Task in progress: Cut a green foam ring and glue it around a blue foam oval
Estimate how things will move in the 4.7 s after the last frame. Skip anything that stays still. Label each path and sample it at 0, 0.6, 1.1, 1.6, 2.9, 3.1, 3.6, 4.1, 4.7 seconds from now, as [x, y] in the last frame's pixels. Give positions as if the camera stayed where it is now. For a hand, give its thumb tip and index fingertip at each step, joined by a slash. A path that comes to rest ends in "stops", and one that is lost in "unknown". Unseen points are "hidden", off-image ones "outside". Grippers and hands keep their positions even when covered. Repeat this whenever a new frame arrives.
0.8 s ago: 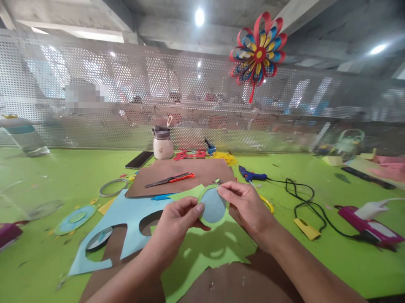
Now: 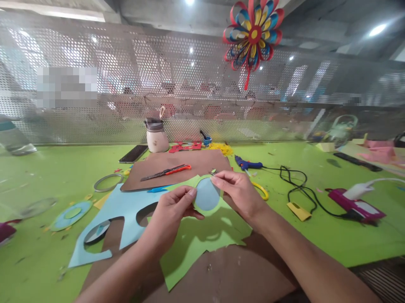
green foam ring: [207, 195] [202, 192] [200, 191] [204, 194] [210, 197] [210, 198] [205, 194] [202, 192] [198, 196]
blue foam oval: [207, 194] [202, 193] [200, 191] [203, 194] [205, 195] [206, 196] [201, 193] [198, 190] [198, 196]
left hand: [199, 191]/[204, 200] [195, 187]/[201, 192] [193, 187]/[200, 194] [195, 190]/[199, 200] [198, 189]/[201, 194] [201, 190]/[201, 188] [199, 190]/[196, 192] stops
right hand: [212, 180]/[207, 181] [208, 184]/[202, 193] [206, 189]/[200, 196] [209, 184]/[204, 184] [208, 184]/[203, 182] [208, 185]/[203, 185] [212, 186]/[213, 194] [213, 183]/[215, 190] [207, 185]/[212, 194]

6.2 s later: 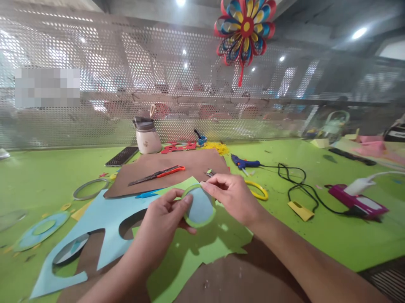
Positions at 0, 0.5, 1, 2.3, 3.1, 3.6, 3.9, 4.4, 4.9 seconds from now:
green foam ring: [199, 206] [198, 206] [196, 208] [199, 204] [200, 209] [198, 206] [200, 195] [196, 193] [194, 191]
blue foam oval: [199, 205] [198, 206] [196, 206] [199, 204] [199, 208] [197, 209] [194, 207] [184, 205] [184, 203]
left hand: [196, 195]/[194, 202] [188, 193]/[201, 191] [192, 194]/[201, 196] [196, 199]/[204, 193] [198, 202]/[202, 207] [194, 198]/[205, 196] [184, 192]/[199, 190] [190, 201]/[187, 188] [188, 195]/[186, 186]
right hand: [203, 185]/[202, 193] [203, 184]/[202, 193] [204, 183]/[203, 194] [207, 176]/[199, 185] [206, 186]/[204, 189] [206, 186]/[206, 189] [210, 180]/[212, 183] [205, 183]/[208, 179] [207, 185]/[207, 177]

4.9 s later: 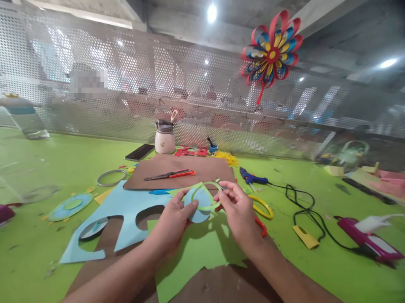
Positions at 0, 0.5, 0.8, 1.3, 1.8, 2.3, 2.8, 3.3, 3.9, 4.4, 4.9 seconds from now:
green foam ring: [207, 196] [211, 208] [213, 216] [203, 209] [201, 207] [199, 208] [199, 207] [197, 208] [203, 213] [204, 213] [204, 209]
blue foam oval: [197, 205] [198, 211] [201, 216] [202, 208] [201, 207] [198, 206] [198, 206] [197, 206] [203, 213] [204, 211] [204, 208]
left hand: [203, 198]/[200, 190] [205, 201]/[205, 197] [209, 204]/[209, 202] [197, 191]/[207, 192] [196, 193]/[202, 191] [196, 190]/[199, 196] [195, 191]/[198, 195] [194, 189]/[198, 194] [202, 194]/[201, 204] [200, 193]/[206, 202] [202, 195]/[202, 201]
right hand: [219, 192]/[220, 185] [221, 188]/[218, 195] [217, 199]/[220, 205] [212, 195]/[213, 202] [212, 196]/[213, 203] [212, 197]/[214, 197] [211, 200]/[214, 207] [209, 201]/[212, 202] [210, 199]/[209, 201] [212, 197]/[212, 201] [213, 195]/[213, 199]

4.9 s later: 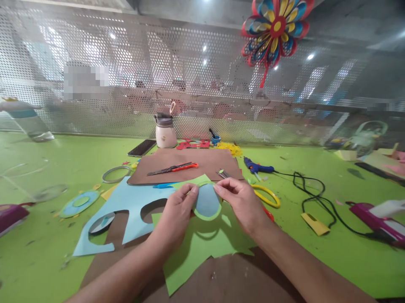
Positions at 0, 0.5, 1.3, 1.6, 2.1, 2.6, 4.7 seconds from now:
green foam ring: [207, 201] [206, 201] [210, 207] [209, 207] [210, 207] [210, 206] [189, 186]
blue foam oval: [207, 200] [206, 200] [210, 206] [209, 206] [210, 207] [210, 205] [188, 186]
left hand: [203, 187]/[204, 193] [201, 187]/[200, 196] [204, 189]/[206, 200] [204, 188]/[206, 197] [207, 189]/[207, 199] [205, 190]/[204, 199] [182, 174]/[186, 173]
right hand: [215, 187]/[215, 191] [215, 188]/[215, 190] [216, 188]/[215, 192] [216, 187]/[215, 192] [215, 189]/[215, 192] [214, 188]/[214, 192] [230, 236]/[227, 224]

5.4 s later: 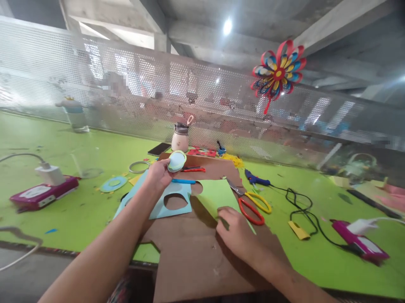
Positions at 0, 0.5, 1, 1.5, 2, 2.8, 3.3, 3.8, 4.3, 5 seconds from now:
green foam ring: [177, 162] [164, 142] [215, 190] [184, 209] [181, 210] [174, 185] [187, 160] [201, 179] [202, 184] [201, 184]
blue foam oval: [177, 162] [163, 143] [214, 190] [184, 207] [181, 208] [174, 184] [187, 163] [200, 179] [202, 184] [201, 183]
green foam sheet: [218, 200] [173, 228] [184, 223] [193, 219] [194, 225] [190, 212] [194, 207] stops
left hand: [171, 160]/[171, 154] [156, 140]/[156, 134] [212, 182]/[211, 188] [187, 196]/[184, 201] [184, 195]/[181, 200] [172, 172]/[173, 170] [183, 156]/[180, 159] [199, 172]/[196, 177] [200, 175]/[199, 181] [200, 176]/[198, 181]
right hand: [222, 220]/[215, 224] [199, 234]/[188, 233] unknown

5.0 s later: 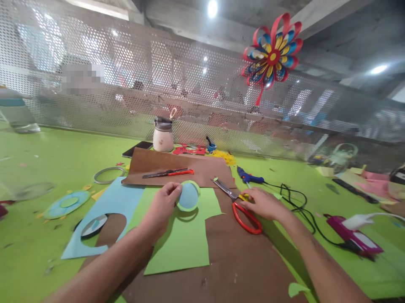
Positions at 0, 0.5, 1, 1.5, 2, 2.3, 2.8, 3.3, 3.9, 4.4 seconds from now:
green foam ring: [187, 196] [185, 191] [185, 192] [184, 193] [183, 193] [183, 192] [184, 196] [185, 200] [188, 203] [192, 208]
blue foam oval: [187, 195] [185, 191] [185, 191] [184, 192] [183, 192] [182, 192] [184, 195] [185, 199] [188, 202] [191, 206]
scissors with red and yellow handles: [237, 200] [240, 200] [241, 202] [248, 197] [242, 193] [241, 193] [229, 197] [248, 190] [226, 198] [220, 202]
left hand: [185, 186]/[184, 192] [183, 183]/[182, 188] [182, 183]/[181, 187] [181, 184]/[179, 188] [181, 184]/[179, 188] [181, 184]/[179, 189] [182, 187]/[179, 193] [183, 190]/[180, 195] [187, 189]/[186, 195] [193, 194]/[191, 200]
right hand: [242, 201]/[243, 198] [242, 210]/[239, 195] [242, 206]/[239, 196] [251, 203]/[239, 189] [250, 200]/[235, 186] [248, 199]/[235, 185] [237, 203]/[229, 191] [254, 197]/[243, 184] [232, 206]/[223, 191] [229, 210]/[219, 194]

